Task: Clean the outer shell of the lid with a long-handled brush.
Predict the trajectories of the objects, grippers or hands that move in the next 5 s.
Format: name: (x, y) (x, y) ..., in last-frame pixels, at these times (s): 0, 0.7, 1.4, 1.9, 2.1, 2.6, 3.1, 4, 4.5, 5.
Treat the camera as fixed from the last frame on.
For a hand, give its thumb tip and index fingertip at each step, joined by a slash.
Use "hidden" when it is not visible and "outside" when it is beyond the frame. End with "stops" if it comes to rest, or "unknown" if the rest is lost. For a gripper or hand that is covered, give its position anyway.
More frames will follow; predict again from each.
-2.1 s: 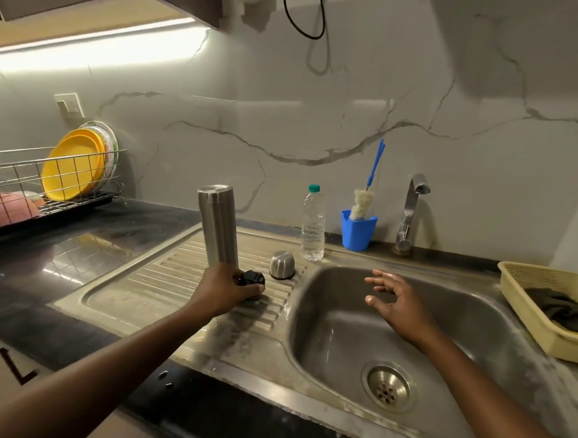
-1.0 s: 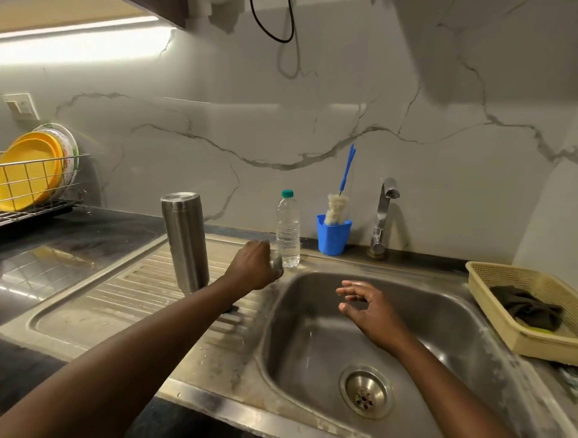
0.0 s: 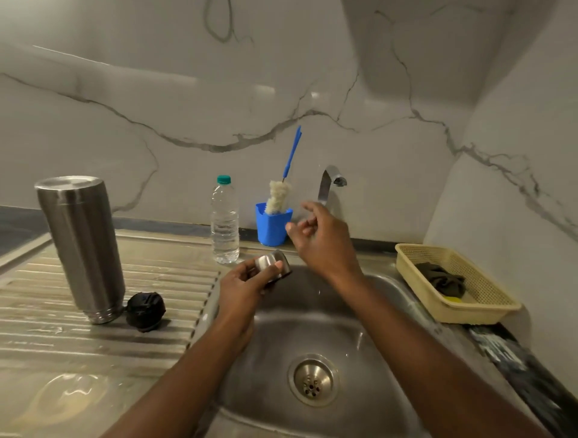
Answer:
steel lid outer shell: (273, 266) (273, 263) (270, 261) (264, 264) (263, 267) (282, 276) (271, 271) (265, 267) stops
blue and white bottle brush: (284, 182) (284, 161) (315, 161) (360, 253) (359, 263) (353, 272) (366, 271) (367, 271) (354, 270) (365, 271)
left hand: (280, 268)/(273, 261) (280, 265)/(274, 261) (276, 263)/(266, 257) (277, 270)/(259, 249) (281, 276)/(263, 250) (297, 282)/(280, 259) (285, 278)/(270, 256) (258, 259)/(271, 261) stops
right hand: (290, 222)/(302, 203) (279, 147)/(286, 153) (317, 146)/(314, 166) (380, 248)/(364, 251) (379, 257)/(362, 259) (373, 266)/(358, 268) (386, 264)/(371, 267) (388, 264)/(369, 267) (377, 265)/(359, 268) (386, 264)/(367, 267)

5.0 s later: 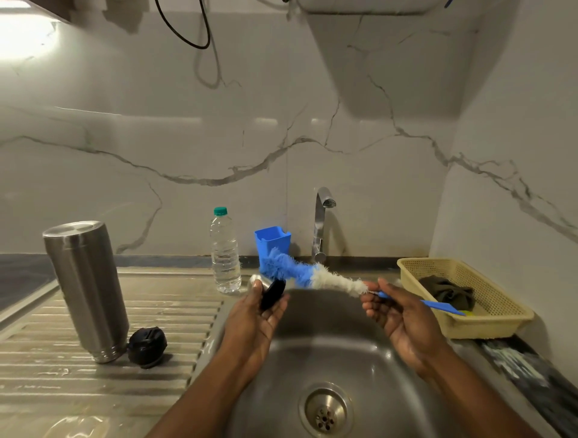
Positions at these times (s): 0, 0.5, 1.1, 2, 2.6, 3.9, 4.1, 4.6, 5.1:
left hand: (258, 285)/(270, 285) (254, 285)/(262, 281) (261, 284)/(268, 281) (260, 288)/(266, 279) (257, 283)/(264, 278) (261, 283)/(264, 277) (268, 286)/(271, 281) (259, 282)/(255, 269) (258, 281)/(258, 276)

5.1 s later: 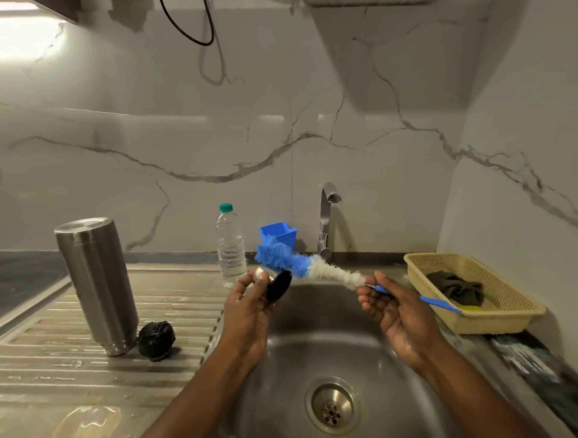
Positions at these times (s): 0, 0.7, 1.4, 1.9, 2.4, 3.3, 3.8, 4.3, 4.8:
steel lid outer shell: (274, 283) (264, 283) (270, 279) (274, 280) (271, 280) (264, 280) (264, 286) stops
blue and white bottle brush: (359, 282) (368, 282) (375, 280) (358, 283) (362, 283) (367, 281) (358, 287) (351, 293) (354, 296)
left hand: (264, 276)/(264, 271) (259, 275)/(252, 268) (261, 279)/(264, 268) (261, 280)/(265, 272) (258, 279)/(262, 272) (260, 275)/(267, 272) (260, 278)/(267, 275) (259, 277)/(266, 276) (252, 277)/(259, 276)
right hand: (378, 277)/(364, 281) (385, 275)/(373, 280) (391, 274)/(379, 279) (378, 279)/(364, 283) (379, 279)/(366, 282) (386, 269)/(369, 277) (378, 272)/(360, 281) (371, 279)/(352, 287) (368, 284)/(351, 293)

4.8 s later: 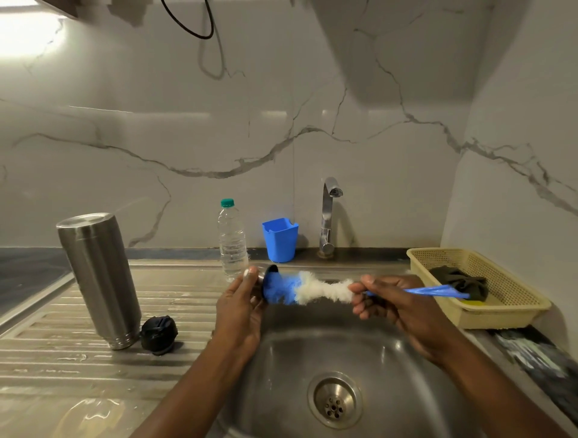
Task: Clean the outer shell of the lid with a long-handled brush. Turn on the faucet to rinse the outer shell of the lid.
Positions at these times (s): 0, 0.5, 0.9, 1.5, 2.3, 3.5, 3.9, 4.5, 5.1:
blue and white bottle brush: (356, 291) (362, 288) (352, 292) (354, 283) (360, 278) (378, 255) (310, 168) (282, 185) (283, 199)
right hand: (370, 278)/(353, 287) (373, 275)/(358, 283) (365, 281)/(351, 286) (366, 273)/(351, 276) (378, 271)/(358, 273) (396, 240)/(379, 251) (319, 148)/(314, 164) (281, 179)/(284, 180) (283, 163)/(294, 162)

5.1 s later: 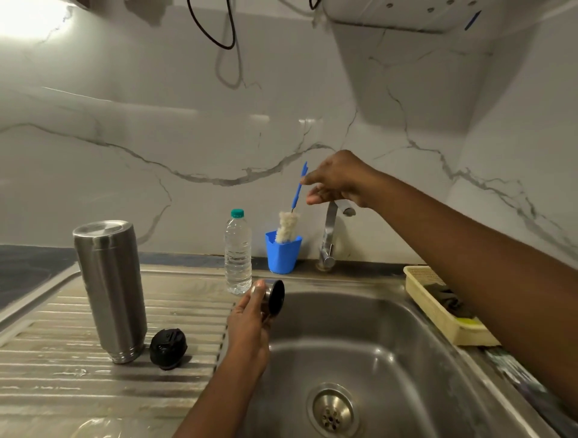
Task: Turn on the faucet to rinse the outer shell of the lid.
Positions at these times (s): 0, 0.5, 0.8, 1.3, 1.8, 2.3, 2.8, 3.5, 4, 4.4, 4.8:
steel lid outer shell: (272, 297) (301, 300) (350, 279) (360, 274) (349, 282) (351, 289) (340, 291) (342, 303) (338, 301) (340, 306) (336, 302)
left hand: (265, 285)/(268, 286) (300, 291)/(290, 282) (337, 264)/(327, 263) (339, 247)/(332, 245) (325, 260)/(328, 267) (326, 299)/(350, 283) (333, 303)/(334, 289) (310, 304)/(321, 295) (317, 302)/(321, 299) (299, 300)/(306, 300) (300, 300)/(305, 298)
right hand: (303, 181)/(312, 180) (317, 302)/(317, 281) (330, 294)/(339, 270) (343, 284)/(357, 267) (333, 291)/(346, 272) (331, 292)/(340, 277) (326, 292)/(332, 280) (334, 291)/(329, 297) (332, 294)/(326, 300) (324, 316)/(334, 296) (330, 296)/(326, 299)

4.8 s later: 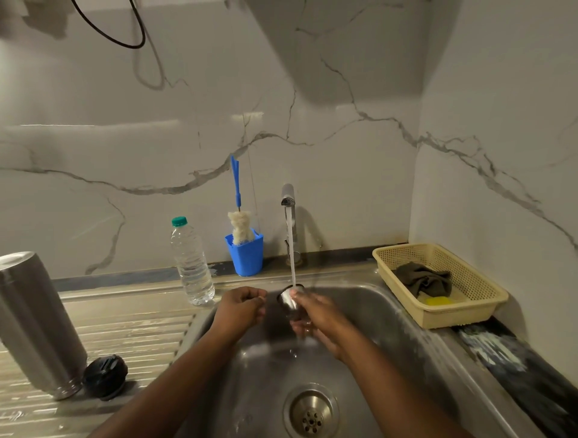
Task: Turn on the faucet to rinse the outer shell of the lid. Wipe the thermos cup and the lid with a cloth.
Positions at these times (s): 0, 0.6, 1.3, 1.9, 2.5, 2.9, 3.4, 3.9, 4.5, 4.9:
steel lid outer shell: (291, 301) (299, 296) (306, 291) (310, 286) (247, 294) (162, 323) (156, 335) (148, 330) stops
dark olive cloth: (424, 280) (424, 280) (424, 280) (424, 280) (424, 280) (424, 280) (424, 280) (424, 280) (415, 279) (402, 219)
left hand: (258, 302)/(265, 300) (262, 285)/(270, 282) (275, 260)/(281, 250) (291, 256)/(290, 240) (257, 292)/(246, 281) (173, 310)/(162, 306) (171, 321)/(155, 310) (232, 291)/(224, 274) (289, 325)/(283, 310) (251, 313)/(247, 299)
right hand: (289, 294)/(288, 296) (290, 312)/(305, 287) (295, 295)/(307, 279) (294, 295)/(311, 275) (263, 325)/(270, 289) (265, 342)/(263, 331) (265, 344)/(263, 340) (287, 278)/(281, 268) (427, 291)/(421, 277) (420, 211)/(425, 212)

